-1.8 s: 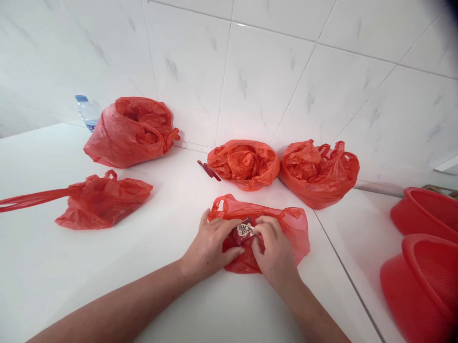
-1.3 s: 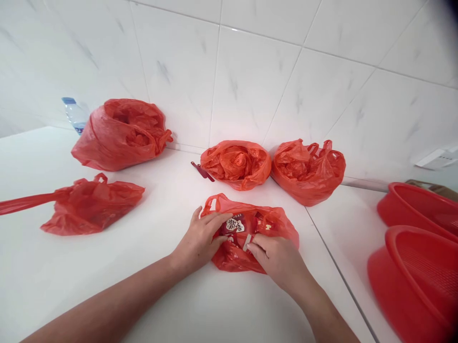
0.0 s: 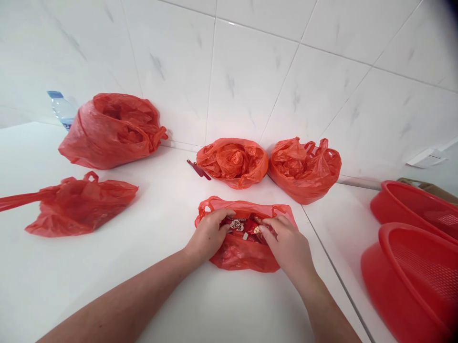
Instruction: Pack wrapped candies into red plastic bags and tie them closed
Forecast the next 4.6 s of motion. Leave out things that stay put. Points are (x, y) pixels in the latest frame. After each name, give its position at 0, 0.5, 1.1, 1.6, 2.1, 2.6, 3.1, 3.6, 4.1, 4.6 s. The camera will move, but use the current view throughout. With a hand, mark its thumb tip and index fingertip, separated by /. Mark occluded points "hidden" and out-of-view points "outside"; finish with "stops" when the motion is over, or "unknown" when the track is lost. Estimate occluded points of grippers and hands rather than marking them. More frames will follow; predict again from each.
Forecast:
dark red candy with white label: (237, 226) (245, 227) (245, 237) (246, 238) (247, 239) (244, 233) (247, 230) stops
left hand: (226, 225)/(236, 216) (235, 227)/(237, 212) (240, 234)/(239, 224) (237, 226)/(240, 233) (237, 225)/(235, 234) (232, 222)/(234, 230) (235, 220)/(238, 226) (234, 222)/(225, 233) stops
right hand: (263, 226)/(261, 225) (254, 231)/(258, 243) (252, 233)/(254, 243) (251, 233)/(250, 239) (251, 231)/(254, 242) (246, 241)/(243, 244) (249, 241)/(245, 240) (249, 239)/(246, 239) stops

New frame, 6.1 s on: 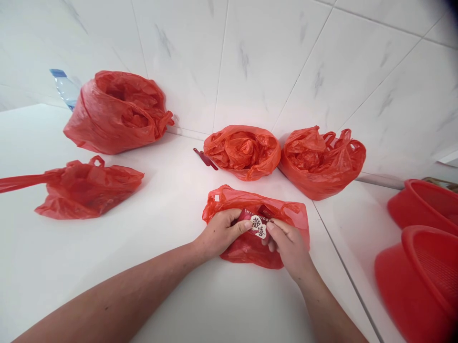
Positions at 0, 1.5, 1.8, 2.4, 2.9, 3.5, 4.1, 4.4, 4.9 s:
red plastic bag of candies: (255, 229) (255, 229) (255, 229) (253, 230) (255, 234) (251, 243) (252, 243) (250, 240) (248, 237)
dark red candy with white label: (258, 225) (251, 214) (249, 214) stops
left hand: (253, 221)/(251, 231) (239, 213)/(241, 219) (237, 214)/(242, 202) (261, 260)/(253, 259) (251, 264)/(246, 273) (236, 273)/(233, 279) (230, 263)/(231, 266) (227, 260)/(230, 264) (220, 252)/(224, 237)
right hand: (267, 221)/(268, 241) (251, 240)/(249, 243) (259, 230)/(255, 240) (264, 231)/(265, 224) (269, 223)/(266, 215) (265, 229)/(265, 220) (265, 233)/(266, 224) (266, 231)/(265, 224) (274, 226)/(268, 224)

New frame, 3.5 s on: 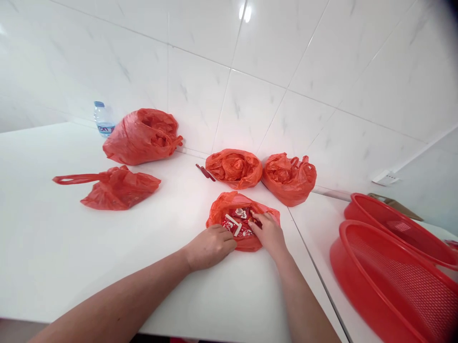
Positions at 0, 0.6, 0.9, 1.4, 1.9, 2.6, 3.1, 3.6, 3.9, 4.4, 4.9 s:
red plastic bag of candies: (241, 222) (242, 222) (241, 221) (239, 221) (239, 219) (239, 216) (239, 214) (240, 215) (242, 213) (240, 213) (245, 212)
left hand: (231, 244)/(229, 251) (227, 238)/(228, 242) (225, 237)/(227, 241) (220, 236)/(222, 225) (216, 228)/(216, 228) (217, 222)/(218, 226) (212, 220)/(217, 225) (217, 219)/(220, 223) (220, 221)/(225, 225) (226, 231)/(232, 228) (222, 219)/(227, 206)
right hand: (252, 221)/(251, 216) (251, 225)/(252, 220) (252, 223)/(252, 220) (258, 220)/(254, 220) (258, 215)/(254, 216) (258, 214)/(254, 214) (258, 213)/(254, 214) (259, 215)/(254, 214) (261, 214)/(256, 213) (258, 221)/(257, 215) (268, 216)/(267, 212)

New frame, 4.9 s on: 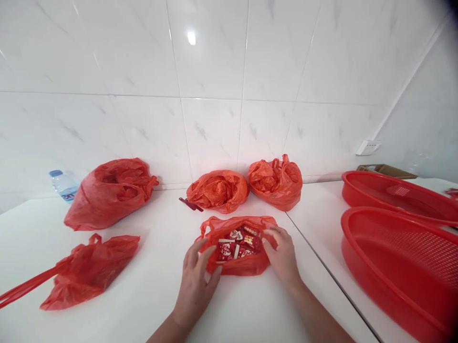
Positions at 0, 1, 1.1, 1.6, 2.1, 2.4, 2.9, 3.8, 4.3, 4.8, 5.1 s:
red candy with gold label: (249, 240) (249, 240) (249, 240) (249, 240) (249, 240) (250, 242) (248, 239) (235, 246) (253, 242) stops
left hand: (216, 265)/(216, 248) (211, 228)/(207, 225) (211, 229)/(208, 230) (210, 227)/(204, 224) (231, 251)/(241, 246) (231, 250)/(235, 238) (235, 254)/(240, 243) (223, 247)/(230, 239) (232, 254)/(231, 233) (240, 258)/(243, 265) (238, 257)/(242, 263)
right hand: (266, 239)/(264, 233) (262, 234)/(263, 238) (263, 233)/(264, 237) (262, 239)/(261, 234) (251, 245)/(243, 232) (252, 244)/(249, 229) (256, 237)/(252, 236) (246, 250)/(243, 237) (252, 243)/(252, 245) (255, 241)/(256, 246) (259, 238)/(263, 246)

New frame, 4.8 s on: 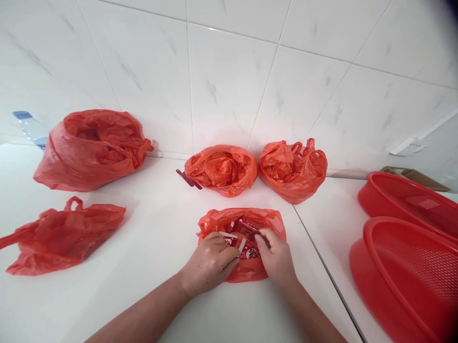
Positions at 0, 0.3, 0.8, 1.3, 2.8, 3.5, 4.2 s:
red candy with gold label: (254, 231) (253, 231) (251, 233) (244, 239) (244, 238) (250, 231) (251, 230)
left hand: (238, 255)/(241, 261) (236, 252)/(239, 257) (234, 250)/(237, 244) (232, 242)/(230, 249) (228, 241)/(226, 252) (233, 245)/(228, 254) (234, 249)/(234, 253)
right hand: (258, 235)/(257, 239) (263, 233)/(266, 243) (260, 236)/(265, 243) (253, 241)/(257, 248) (253, 239)/(256, 246) (262, 234)/(258, 234) (255, 244)/(254, 234)

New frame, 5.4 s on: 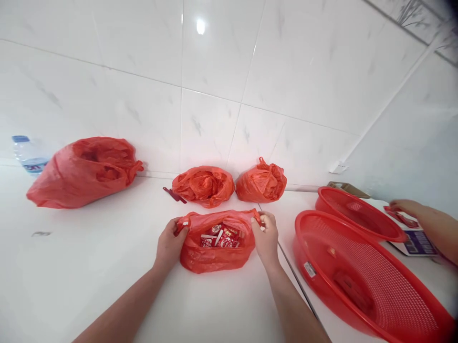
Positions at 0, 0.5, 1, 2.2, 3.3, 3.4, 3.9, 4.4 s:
red plastic bag of candies: (218, 241) (218, 219) (215, 232) (216, 239) (213, 245) (216, 245) (189, 252) (58, 241)
left hand: (190, 225)/(188, 220) (192, 192)/(190, 193) (205, 195)/(200, 193) (210, 204)/(215, 207) (189, 253)/(194, 250) (204, 249)/(211, 224) (174, 248)/(193, 241) (40, 230)/(43, 216)
right hand: (255, 219)/(257, 226) (267, 184)/(262, 190) (232, 199)/(224, 187) (222, 212)/(213, 203) (232, 212)/(228, 213) (233, 211)/(229, 213) (230, 215)/(228, 216) (230, 215)/(227, 216)

